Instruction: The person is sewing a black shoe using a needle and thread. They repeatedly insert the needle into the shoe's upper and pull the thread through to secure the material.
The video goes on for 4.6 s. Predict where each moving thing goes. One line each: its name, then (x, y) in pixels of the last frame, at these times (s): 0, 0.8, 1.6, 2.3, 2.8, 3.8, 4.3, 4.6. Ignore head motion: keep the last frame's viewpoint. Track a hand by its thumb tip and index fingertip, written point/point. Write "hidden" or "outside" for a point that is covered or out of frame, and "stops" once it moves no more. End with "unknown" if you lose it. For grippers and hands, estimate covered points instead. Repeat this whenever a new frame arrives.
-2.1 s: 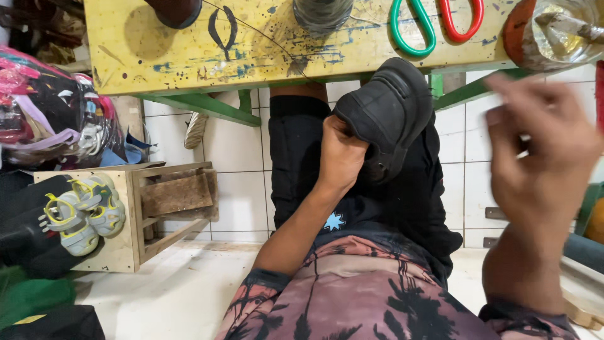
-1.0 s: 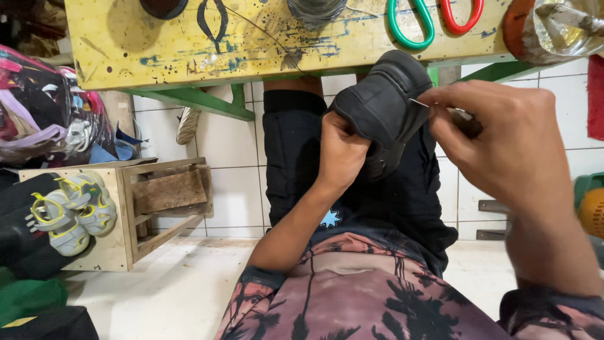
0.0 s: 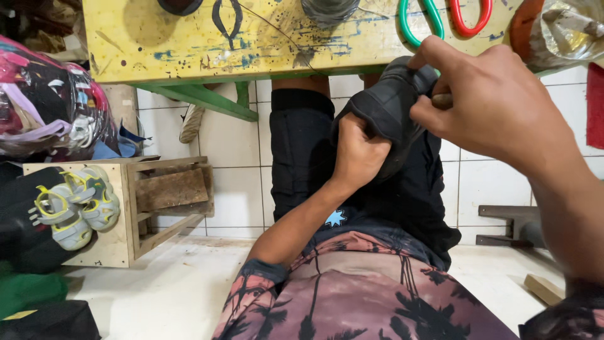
left hand: (387, 128)/(397, 120) (356, 131)/(357, 139) (383, 127)/(386, 135) (384, 128)/(392, 120) (387, 124)/(397, 99) (382, 131)/(386, 102) (381, 140)/(395, 110) (379, 135)/(382, 102)
right hand: (434, 103)/(420, 68) (437, 94)/(450, 100) (454, 107)/(454, 105) (442, 96)/(464, 112) (469, 119)/(464, 126) (447, 102)/(448, 89) (445, 89)/(439, 87) (455, 125)/(439, 139)

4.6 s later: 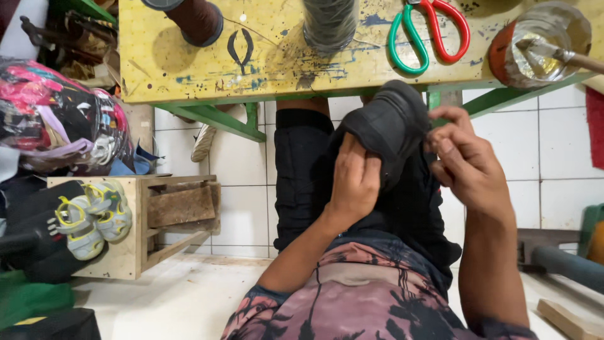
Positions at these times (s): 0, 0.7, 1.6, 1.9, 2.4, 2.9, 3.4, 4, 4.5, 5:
black shoe: (387, 126) (384, 124) (378, 126) (380, 127) (380, 128) (369, 131) (363, 130) (358, 133) (368, 131) (367, 129)
sewing awl needle with handle: hidden hidden hidden hidden hidden hidden (408, 132) (403, 135) (407, 140) (411, 145)
left hand: (373, 147)/(375, 118) (377, 157)/(375, 128) (365, 149)/(368, 129) (365, 150)/(361, 155) (363, 153)/(347, 171) (339, 160)/(340, 180) (325, 139)/(343, 157) (350, 149)/(355, 138) (353, 147)/(354, 155) (353, 143)/(356, 151)
right hand: (440, 138)/(427, 151) (425, 120)/(439, 114) (460, 202)/(458, 214) (491, 237)/(492, 225) (409, 151)/(425, 167) (386, 134)/(423, 138) (383, 129)/(410, 149) (379, 128)/(409, 155) (430, 124)/(433, 109) (398, 145)/(399, 128)

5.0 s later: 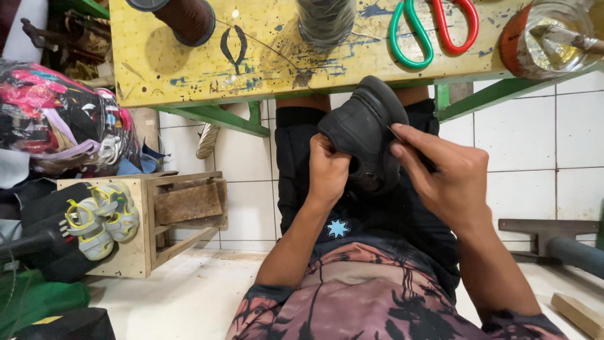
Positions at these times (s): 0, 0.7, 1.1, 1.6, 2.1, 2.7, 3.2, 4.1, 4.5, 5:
black shoe: (366, 128) (365, 128) (367, 129) (367, 128) (366, 131) (368, 133) (377, 130) (381, 131) (376, 133) (376, 133)
sewing awl needle with handle: (412, 147) (412, 141) (413, 140) (412, 136) (404, 129) (401, 120) hidden hidden hidden hidden
left hand: (353, 143)/(355, 152) (358, 142)/(357, 152) (361, 139)/(365, 140) (362, 141)/(367, 135) (356, 151)/(360, 151) (363, 147)/(368, 144) (335, 140)/(339, 139) (375, 137)/(383, 129) (368, 143)/(379, 144) (366, 147)/(368, 160)
right hand: (397, 147)/(397, 129) (402, 133)/(393, 126) (402, 135)/(393, 127) (404, 131)/(393, 123) (398, 126)/(384, 93) (391, 127)/(396, 96) (430, 129)/(425, 128) (417, 129)/(424, 122) (412, 131)/(422, 125) (410, 128)/(422, 122)

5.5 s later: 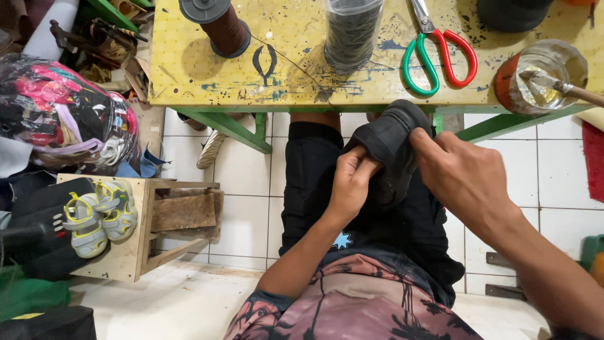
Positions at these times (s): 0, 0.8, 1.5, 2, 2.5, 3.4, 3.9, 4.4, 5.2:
black shoe: (393, 145) (398, 143) (394, 144) (392, 145) (384, 142) (377, 146) (388, 149) (389, 148) (377, 144)
sewing awl needle with handle: hidden hidden hidden (458, 168) (438, 155) (459, 194) hidden hidden hidden
left hand: (380, 154)/(389, 151) (386, 157)/(394, 148) (378, 154)/(381, 130) (379, 161)/(377, 153) (381, 168)/(375, 168) (367, 164)/(356, 175) (374, 163)/(358, 178) (378, 161)/(365, 172) (341, 164)/(346, 190)
right hand: (429, 142)/(422, 146) (470, 135)/(466, 135) (436, 150)/(435, 163) (437, 149)/(432, 145) (421, 126)/(419, 124) (448, 215)/(470, 218) (458, 279)/(470, 281) (420, 175)/(446, 143) (382, 168)/(418, 175)

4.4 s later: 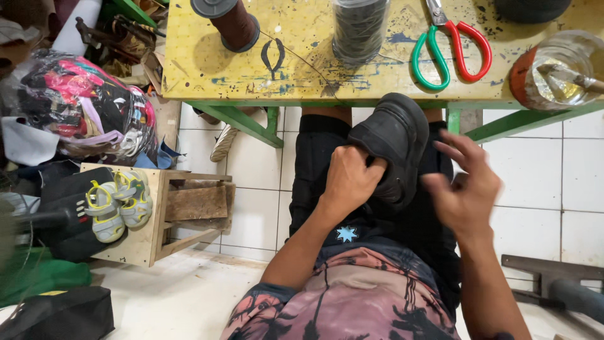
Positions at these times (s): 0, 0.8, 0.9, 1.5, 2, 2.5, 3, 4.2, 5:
black shoe: (393, 144) (380, 138) (382, 138) (383, 141) (384, 141) (388, 147) (385, 142) stops
sewing awl needle with handle: hidden hidden (408, 166) hidden hidden hidden (424, 151) (423, 141) (417, 135)
left hand: (381, 156)/(368, 167) (343, 158)/(348, 184) (359, 153)/(372, 164) (375, 148)/(386, 139) (373, 152)/(382, 145) (363, 160)/(363, 147) (385, 151)/(385, 139) (386, 150)/(387, 134) (375, 160)/(378, 157)
right hand: (424, 171)/(451, 139) (385, 163)/(422, 171) (385, 166)/(400, 163) (381, 161)/(411, 146) (381, 159)/(416, 152) (483, 138)/(481, 110) (415, 142)/(409, 134) (413, 140)/(418, 143) (409, 138)/(417, 137)

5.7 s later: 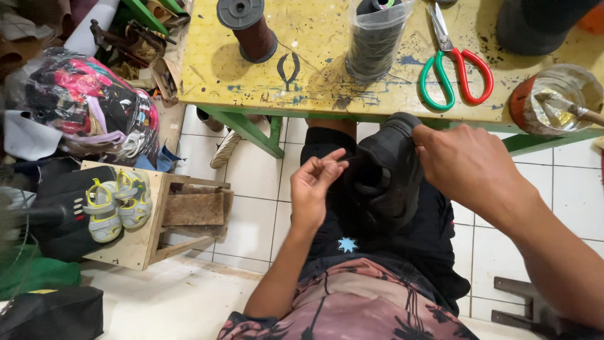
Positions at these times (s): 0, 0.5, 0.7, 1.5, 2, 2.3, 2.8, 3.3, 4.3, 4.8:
sewing awl needle with handle: hidden hidden hidden hidden hidden hidden (447, 188) hidden hidden (468, 216)
left hand: (336, 165)/(327, 176) (382, 171)/(383, 171) (386, 170)/(380, 182) (380, 168)/(379, 179) (382, 169)/(375, 183) (381, 165)/(375, 182) (375, 169)/(370, 184) (379, 169)/(380, 179) (376, 170)/(381, 173) (374, 169)/(381, 167)
right hand: (424, 152)/(437, 153) (421, 152)/(431, 151) (421, 155)/(435, 156) (429, 162)/(429, 159) (416, 153)/(424, 155) (423, 151)/(431, 152) (462, 184)/(459, 179) (456, 169)/(453, 178) (430, 150)/(428, 149) (458, 210)/(466, 221)

